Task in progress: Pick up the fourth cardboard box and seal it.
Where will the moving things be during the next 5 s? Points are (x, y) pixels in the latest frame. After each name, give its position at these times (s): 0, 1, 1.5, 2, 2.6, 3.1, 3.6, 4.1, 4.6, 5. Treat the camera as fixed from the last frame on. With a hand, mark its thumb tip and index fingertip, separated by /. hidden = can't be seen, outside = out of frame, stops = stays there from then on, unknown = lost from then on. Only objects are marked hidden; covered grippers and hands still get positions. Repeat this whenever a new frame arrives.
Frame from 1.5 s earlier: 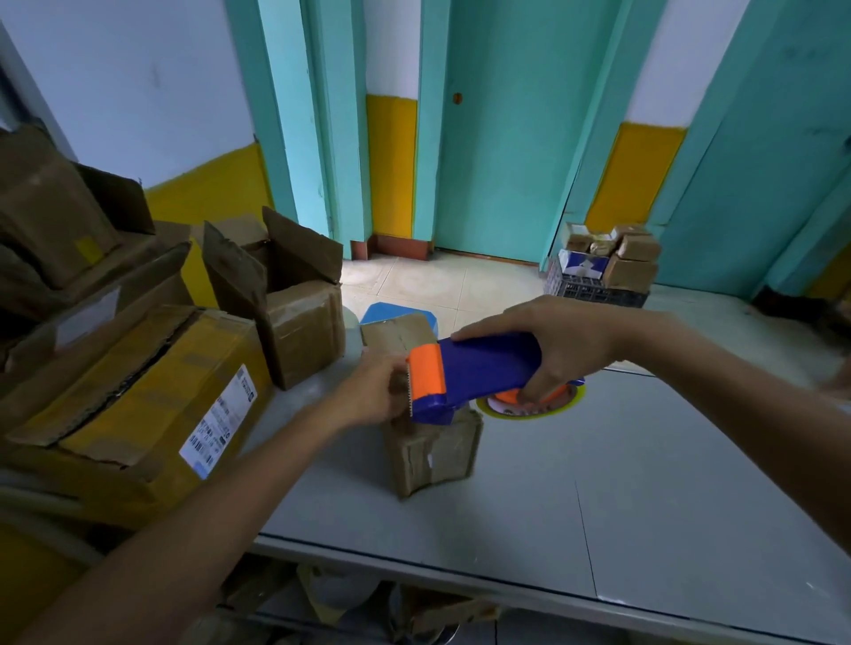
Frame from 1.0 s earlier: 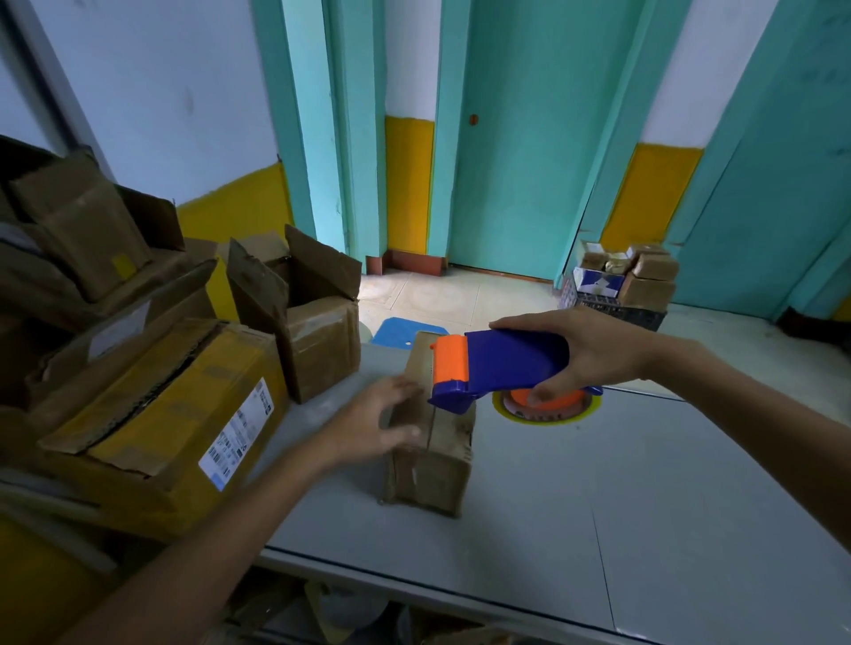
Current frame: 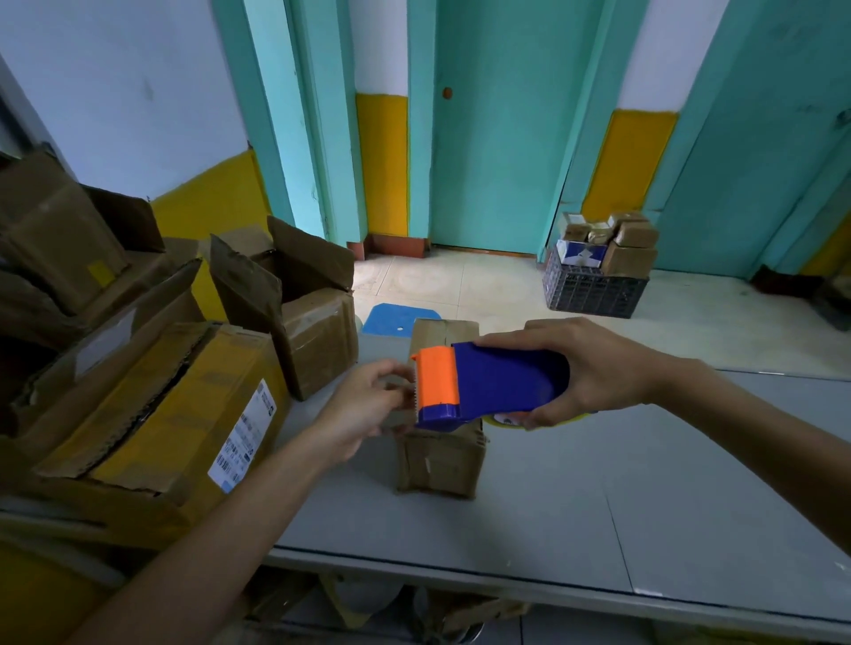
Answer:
blue and orange tape dispenser: (495, 382) (561, 450) (553, 452) (559, 447) (548, 465) (558, 508) (590, 492) (620, 479) stops
narrow brown cardboard box: (443, 423) (443, 423) (443, 423) (445, 398) stops
left hand: (413, 386)/(423, 367) (383, 416)/(382, 422) (382, 410)/(350, 388) (475, 406)/(479, 371) (479, 405)/(475, 366) (485, 419)/(475, 366) (423, 361)/(430, 352) (388, 425)/(402, 407) (405, 451)/(403, 423) (416, 463)/(407, 420)
right hand: (513, 421)/(476, 335) (583, 492)/(540, 410) (571, 490)/(530, 414) (581, 487)/(538, 408) (561, 488)/(524, 423) (561, 523)/(522, 466) (610, 518)/(566, 452) (485, 449)/(468, 421) (471, 451)/(471, 427) (458, 447)/(468, 427)

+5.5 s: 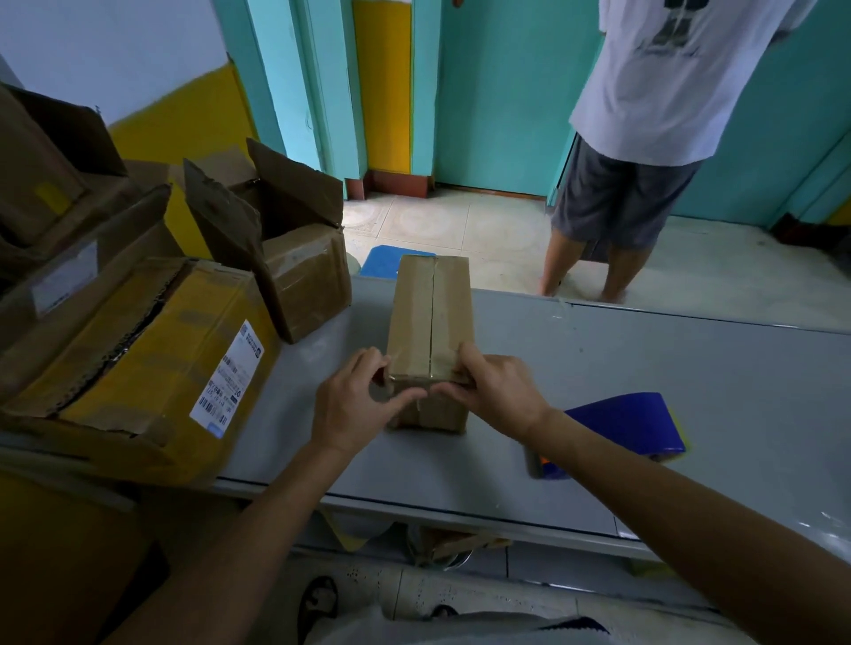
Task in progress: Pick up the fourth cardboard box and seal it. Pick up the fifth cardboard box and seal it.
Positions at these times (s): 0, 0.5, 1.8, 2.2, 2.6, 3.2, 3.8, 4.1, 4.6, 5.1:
narrow brown cardboard box: (431, 343) (430, 343) outside outside outside outside stops
worn brown cardboard box with torn flaps: (282, 255) (282, 255) (282, 255) (282, 255) (282, 255) (282, 255) (282, 255) (282, 255) (284, 248) (378, 279)
left hand: (422, 386)/(384, 374) (409, 383)/(387, 374) outside outside outside (754, 447)/(694, 391) (327, 414)/(298, 358) (294, 327)/(266, 281) (274, 243)/(220, 216) (304, 244)/(303, 235)
right hand: (433, 381)/(464, 364) (461, 370)/(470, 375) outside outside outside (811, 353)/(796, 293) (420, 386)/(403, 348) (381, 285)/(375, 262) (317, 212)/(322, 197) (426, 238)/(430, 200)

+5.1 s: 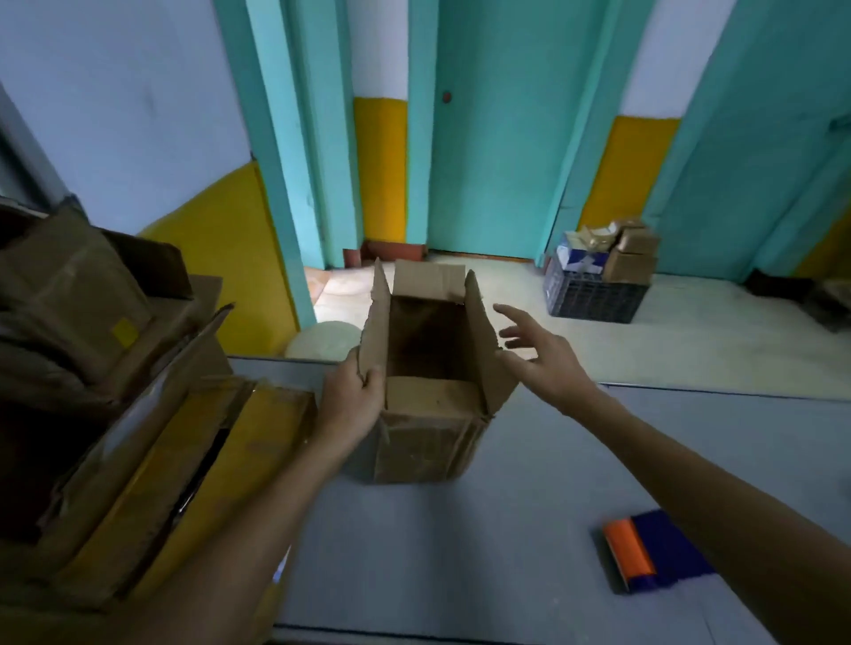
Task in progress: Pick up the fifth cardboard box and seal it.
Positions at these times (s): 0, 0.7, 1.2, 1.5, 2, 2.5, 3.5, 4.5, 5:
blue and orange tape dispenser: (661, 547) (661, 547) (661, 547) (661, 547) (661, 547) (676, 562) (567, 433) (510, 412) (499, 411)
worn brown cardboard box with torn flaps: (431, 379) (468, 430) (476, 453) (473, 453) (487, 437) (491, 433) (553, 498) (532, 487) (532, 487)
left hand: (374, 359)/(367, 347) (398, 435)/(397, 429) (469, 462)/(448, 397) (490, 500)/(463, 415) (521, 474)/(504, 416) (561, 498)/(509, 434) (521, 552)/(507, 449) (456, 465)/(448, 419) (418, 416)/(435, 429)
right hand: (494, 348)/(493, 309) (526, 362)/(542, 310) (526, 373)/(502, 381) (543, 346)/(525, 349) (581, 493)/(565, 446) (706, 605)/(630, 507) (587, 433)/(502, 398) (520, 436)/(468, 372) (510, 436)/(457, 367)

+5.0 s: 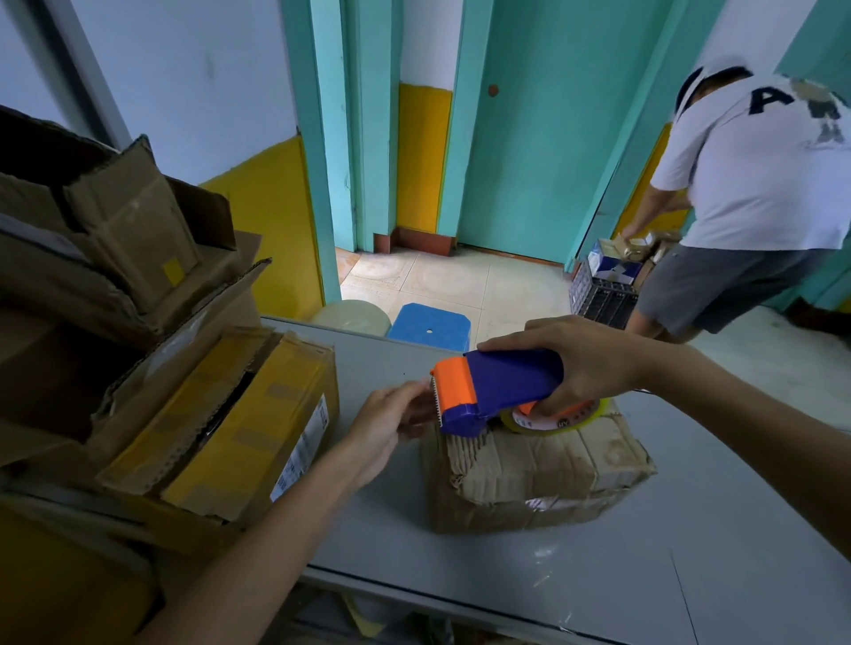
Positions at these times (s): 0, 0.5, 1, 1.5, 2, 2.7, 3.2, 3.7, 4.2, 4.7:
blue and orange tape dispenser: (508, 386) (510, 379) (520, 402) (539, 398) (525, 405) (535, 389) (664, 387) (675, 410) (799, 424) (722, 455)
worn brown cardboard box with torn flaps: (529, 460) (529, 460) (529, 460) (529, 460) (529, 460) (530, 454) (527, 441) stops
left hand: (430, 380)/(444, 395) (430, 390)/(440, 400) (433, 406)/(443, 415) (402, 430)/(408, 445) (438, 448)/(401, 442) (476, 471)/(458, 355) (463, 469)/(465, 359) (552, 421)/(538, 363) (560, 430)/(535, 360) (596, 491)/(589, 384)
right hand: (516, 407)/(472, 337) (520, 399)/(479, 332) (531, 413)/(480, 358) (551, 409)/(491, 356) (520, 411)/(470, 361) (532, 384)/(475, 348) (655, 409)/(603, 351) (653, 441)/(605, 373) (769, 478)/(715, 391) (694, 481)/(652, 418)

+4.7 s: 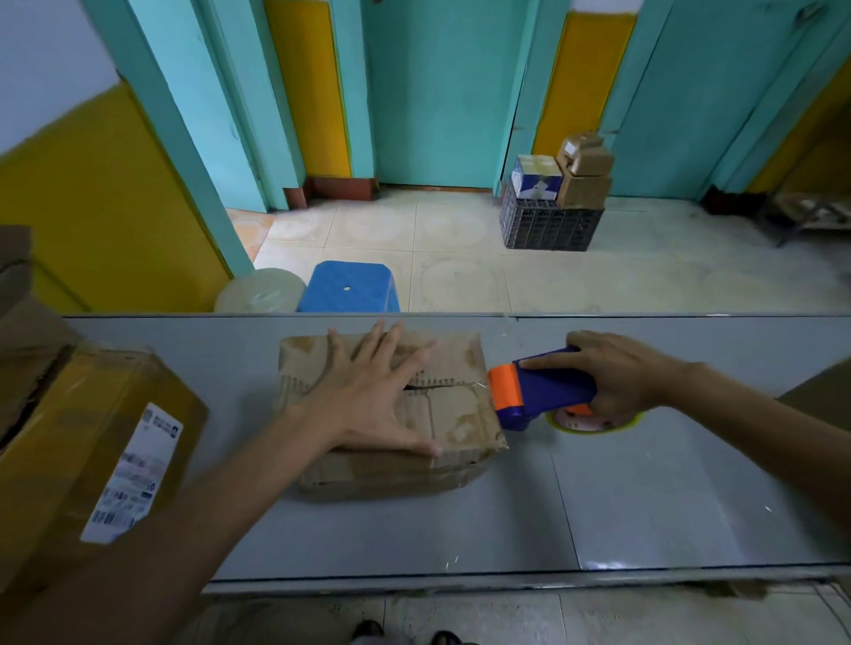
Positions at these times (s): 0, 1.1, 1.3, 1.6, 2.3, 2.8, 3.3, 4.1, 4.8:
blue and orange tape dispenser: (552, 391) (592, 357) (564, 330) (527, 330) (453, 353) (406, 413) (447, 426) (478, 445) (526, 428)
worn brown cardboard box with torn flaps: (388, 410) (379, 433) (401, 435) (391, 433) (372, 462) stops
left hand: (441, 450)/(438, 334) (388, 343)/(363, 302) (411, 310)/(401, 308) (384, 308)/(356, 336) (350, 349)/(380, 349) (321, 450)/(342, 433) (362, 480)/(373, 442) (390, 474)/(409, 471) (256, 508)/(271, 527)
right hand: (558, 409)/(517, 353) (588, 351)/(542, 311) (561, 331)/(520, 275) (528, 339)/(487, 276) (469, 391)/(418, 287) (424, 466)/(359, 341) (467, 474)/(404, 356) (499, 497)/(436, 376) (543, 470)/(482, 376)

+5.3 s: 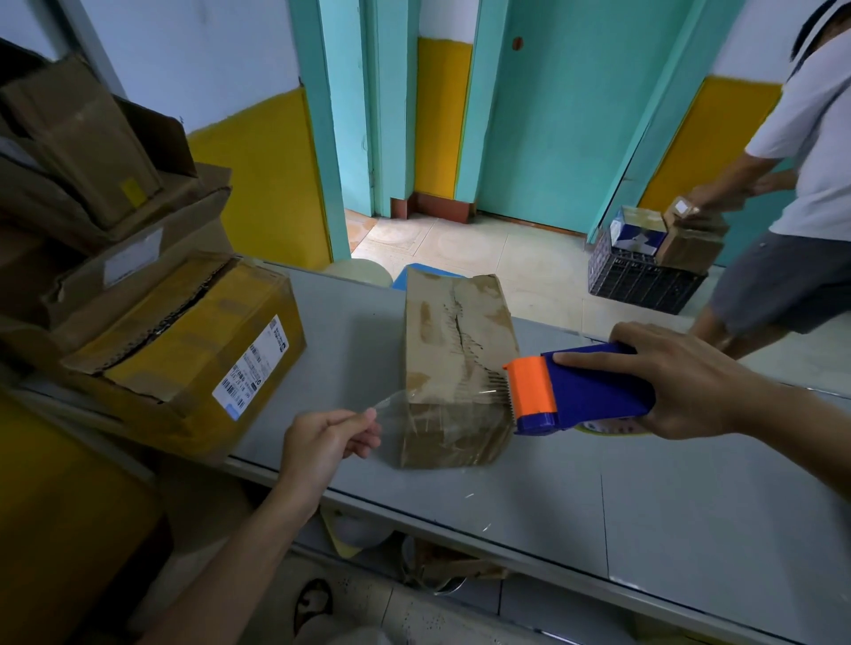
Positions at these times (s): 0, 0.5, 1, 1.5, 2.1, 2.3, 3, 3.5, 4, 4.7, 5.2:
blue and orange tape dispenser: (582, 390) (576, 388) (585, 388) (624, 421) (593, 437) (593, 461) (637, 477) (651, 472) stops
left hand: (372, 411)/(380, 430) (364, 418)/(365, 424) (481, 369)/(477, 329) (485, 371)/(479, 330) (482, 367)/(477, 328) (476, 366)/(475, 327) (456, 319)/(460, 299) (381, 363)/(397, 363) (408, 413)/(393, 374) (421, 397)/(379, 404) (444, 396)/(398, 363)
right hand: (603, 433)/(555, 341) (588, 429)/(546, 344) (598, 429)/(557, 342) (627, 461)/(594, 379) (592, 464)/(566, 390) (601, 469)/(559, 411) (623, 491)/(595, 427) (532, 401)/(528, 391) (508, 417)/(518, 392) (489, 411)/(517, 396) (467, 394)/(502, 374)

